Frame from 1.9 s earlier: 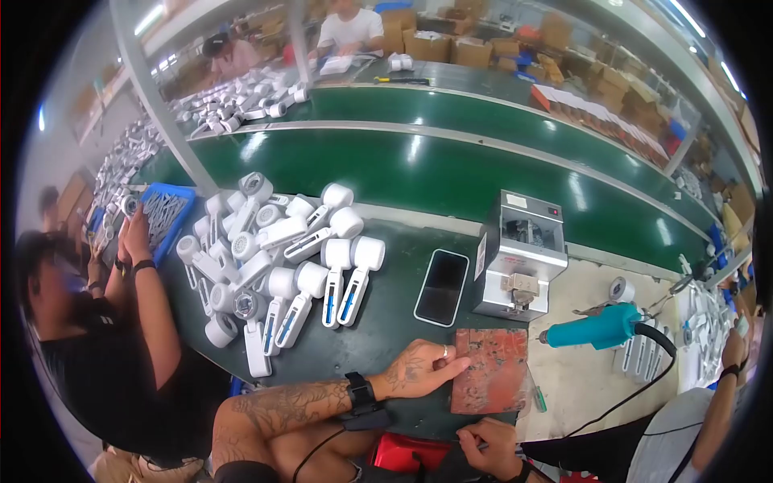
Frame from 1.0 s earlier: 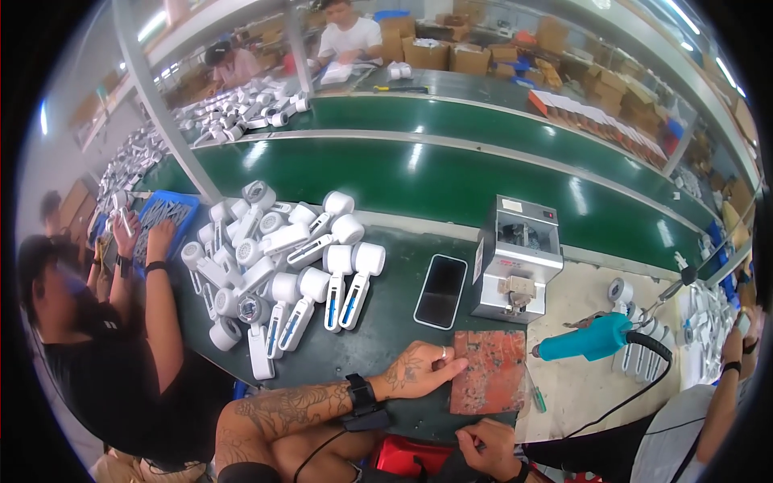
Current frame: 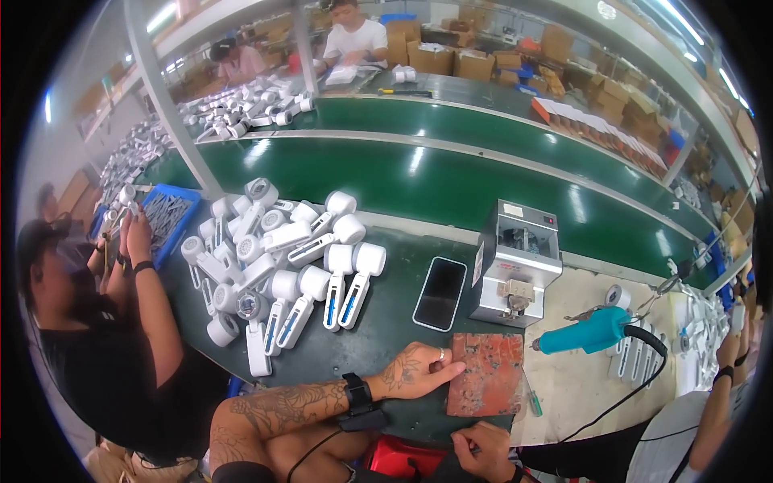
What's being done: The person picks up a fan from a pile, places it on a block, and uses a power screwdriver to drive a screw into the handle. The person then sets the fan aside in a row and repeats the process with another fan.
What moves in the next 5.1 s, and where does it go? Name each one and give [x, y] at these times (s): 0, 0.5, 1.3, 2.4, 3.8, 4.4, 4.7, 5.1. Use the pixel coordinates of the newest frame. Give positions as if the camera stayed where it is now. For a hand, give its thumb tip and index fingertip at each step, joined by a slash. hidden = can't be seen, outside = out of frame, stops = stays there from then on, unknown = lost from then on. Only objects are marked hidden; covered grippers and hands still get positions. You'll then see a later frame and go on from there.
teal power screwdriver: [587, 332] [587, 332] [587, 332] [587, 332] [587, 332] [586, 329] [633, 390] [643, 408]
white handheld fan: hidden hidden [621, 324] [621, 324] [621, 324] [621, 324] [621, 324] [618, 303]
left hand: [459, 368]/[436, 373] [460, 368]/[437, 372] [465, 365]/[447, 369] [461, 370]/[446, 371] [446, 358]/[438, 361] [465, 319]/[452, 332] [610, 323]/[609, 309] [617, 318]/[601, 309]
right hand: [456, 435]/[463, 437] [457, 435]/[460, 437] [465, 433]/[464, 434] [461, 432]/[464, 434] [465, 424]/[464, 423] [540, 342]/[570, 304] [592, 402]/[601, 376] [609, 414]/[621, 391]

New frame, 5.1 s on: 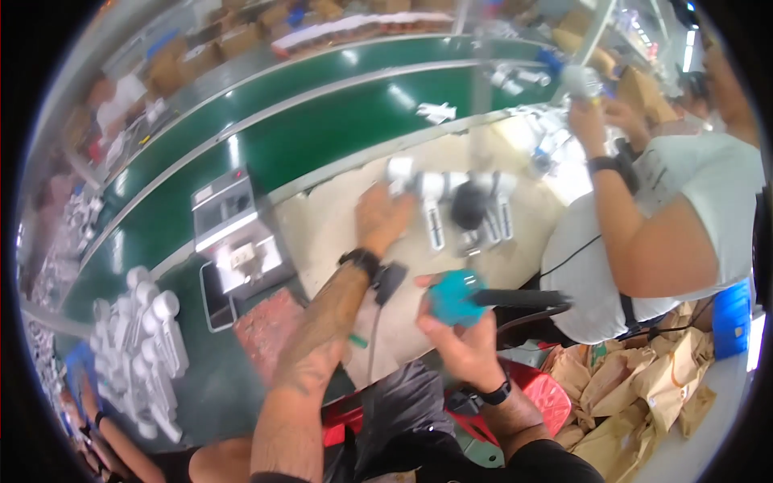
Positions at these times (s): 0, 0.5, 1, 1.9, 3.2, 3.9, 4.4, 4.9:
teal power screwdriver: [457, 298] [388, 288] [354, 308] [371, 274] [362, 269] [399, 285] [403, 268] [208, 217]
white handheld fan: [400, 181] [303, 322] [314, 335] [317, 328] [320, 332] [315, 339] [313, 332] [295, 319]
left hand: [409, 195]/[390, 198] [302, 330]/[293, 324] [311, 352]/[301, 330] [316, 347]/[304, 321] [318, 350]/[311, 331] [311, 352]/[301, 326] [304, 343]/[298, 330] [297, 340]/[284, 308]
right hand: [421, 321]/[423, 286] [377, 307]/[365, 287] [367, 312]/[344, 298] [391, 284]/[350, 247] [351, 277]/[352, 243] [384, 296]/[381, 261] [402, 274]/[376, 269] [194, 229]/[208, 231]

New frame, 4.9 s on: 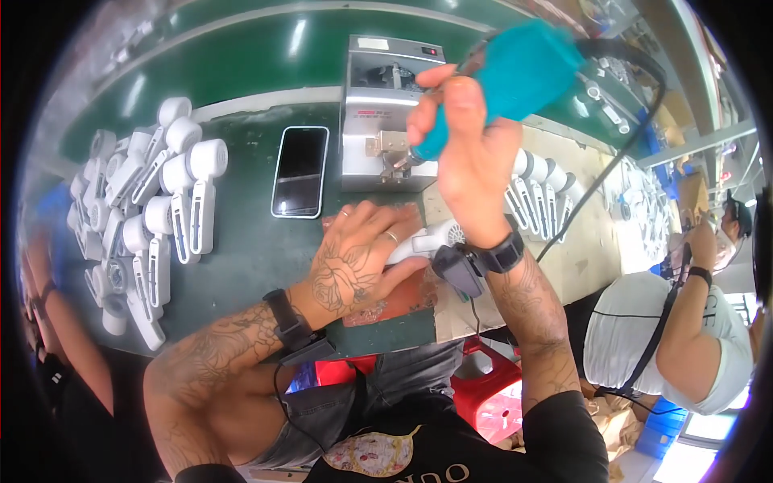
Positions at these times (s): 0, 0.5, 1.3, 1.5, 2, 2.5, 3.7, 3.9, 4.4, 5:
teal power screwdriver: [505, 85] [489, 111] [525, 166] [508, 156] [476, 98] [547, 207] [602, 315] [605, 314] [604, 328] [590, 285]
white handheld fan: [503, 186] [503, 186] [503, 186] [503, 186] [503, 186] [503, 186] [503, 186] [503, 186] [497, 180] [448, 250]
left hand: [412, 266]/[413, 224] [414, 265]/[415, 220] [418, 264]/[408, 228] [417, 260]/[406, 223] [412, 263]/[416, 219] [406, 255]/[411, 227] [68, 244]/[61, 228] [190, 182]/[176, 150] [504, 209]/[497, 184] [421, 260]/[425, 240]
right hand: [455, 76]/[421, 87] [443, 115]/[413, 125] [479, 177]/[455, 184] [464, 163]/[439, 167] [421, 102]/[404, 116] [511, 228]/[465, 188] [609, 338]/[559, 287] [604, 340]/[556, 292] [594, 355]/[557, 307] [584, 314]/[526, 255]

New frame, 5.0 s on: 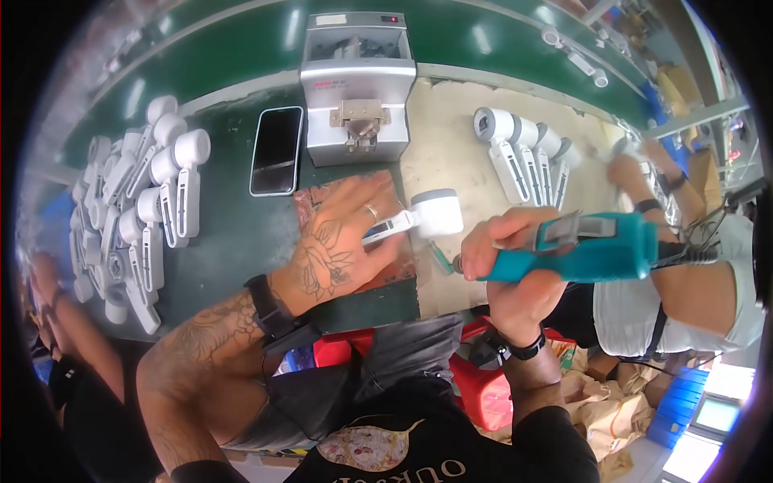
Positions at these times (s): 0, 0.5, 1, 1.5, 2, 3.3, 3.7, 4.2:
teal power screwdriver: [570, 250] [423, 34] [477, 107] [474, 127] [462, 62] [493, 145] [572, 246] [572, 291]
white handheld fan: [417, 219] [396, 212] [404, 212] [400, 218] [400, 215] [386, 208] [382, 232] [67, 222]
left hand: [394, 232]/[396, 210] [389, 236]/[384, 196] [393, 234]/[389, 195] [393, 234]/[382, 194] [388, 234]/[382, 194] [385, 225]/[388, 184] [352, 246]/[353, 206] [85, 227]/[77, 209]
right hand: [558, 284]/[496, 218] [365, 43]/[357, 60] [426, 115]/[403, 108] [424, 141]/[411, 141] [394, 68]/[381, 78] [433, 164]/[418, 171] [596, 251]/[523, 210] [569, 310]/[522, 260]

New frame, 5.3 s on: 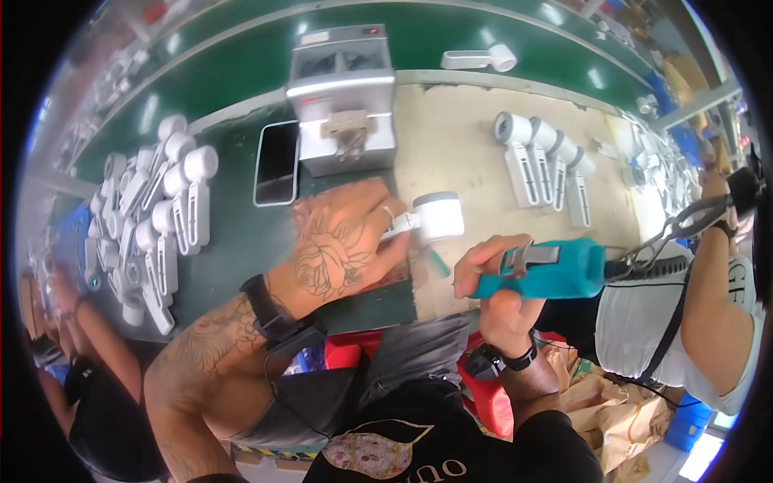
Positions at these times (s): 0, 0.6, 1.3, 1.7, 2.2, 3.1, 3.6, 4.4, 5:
teal power screwdriver: [541, 270] [395, 44] [437, 122] [439, 133] [410, 123] [447, 154] [453, 148] [508, 277] [575, 323]
white handheld fan: [420, 219] [372, 222] [369, 224] [369, 227] [367, 226] [368, 222] [360, 221] [82, 247] hidden
left hand: [398, 235]/[397, 209] [383, 241]/[378, 208] [379, 246]/[372, 200] [380, 249]/[373, 209] [379, 245]/[368, 206] [372, 236]/[373, 197] [370, 234]/[373, 198] [83, 255]/[87, 252] [519, 163]/[490, 152]
right hand: [509, 306]/[476, 250] [346, 61]/[341, 70] [381, 139]/[380, 132] [384, 161]/[382, 149] [372, 129]/[373, 150] [396, 174]/[386, 154] [398, 170]/[391, 175] [530, 298]/[473, 247] [551, 361]/[514, 298]

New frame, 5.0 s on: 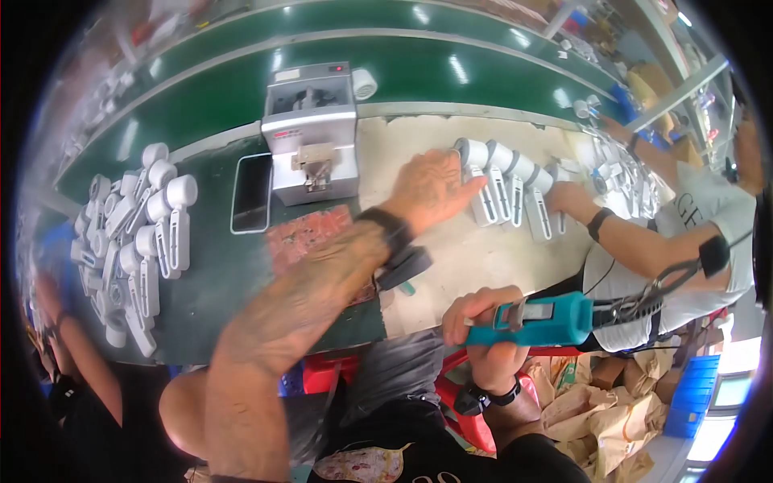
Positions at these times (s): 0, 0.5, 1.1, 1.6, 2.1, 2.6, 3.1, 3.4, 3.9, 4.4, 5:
teal power screwdriver: [531, 321] [534, 292] [342, 90] [381, 139] [386, 163] [377, 135] [336, 112] [394, 181] [399, 193] [461, 253] [438, 301]
white handheld fan: [476, 175] [452, 187] [338, 249] [344, 246] [340, 250] [338, 245] [332, 250] [332, 245] [330, 252] [349, 284] [72, 249]
left hand: [477, 185]/[450, 177] [437, 210]/[423, 198] [347, 273]/[343, 239] [347, 271]/[345, 232] [350, 273]/[341, 241] [345, 266]/[339, 224] [339, 263]/[338, 227] [342, 262]/[342, 231] [341, 265]/[341, 233] [352, 299]/[349, 260] [94, 239]/[76, 240]
right hand: [509, 357]/[473, 306] [513, 324]/[480, 276] [296, 103]/[304, 109] [339, 152]/[335, 153] [337, 187]/[341, 183] [330, 146]/[328, 152] [297, 125]/[298, 139] [345, 206]/[344, 187] [354, 217]/[353, 209] [478, 246]/[425, 238] [437, 333]/[406, 288]

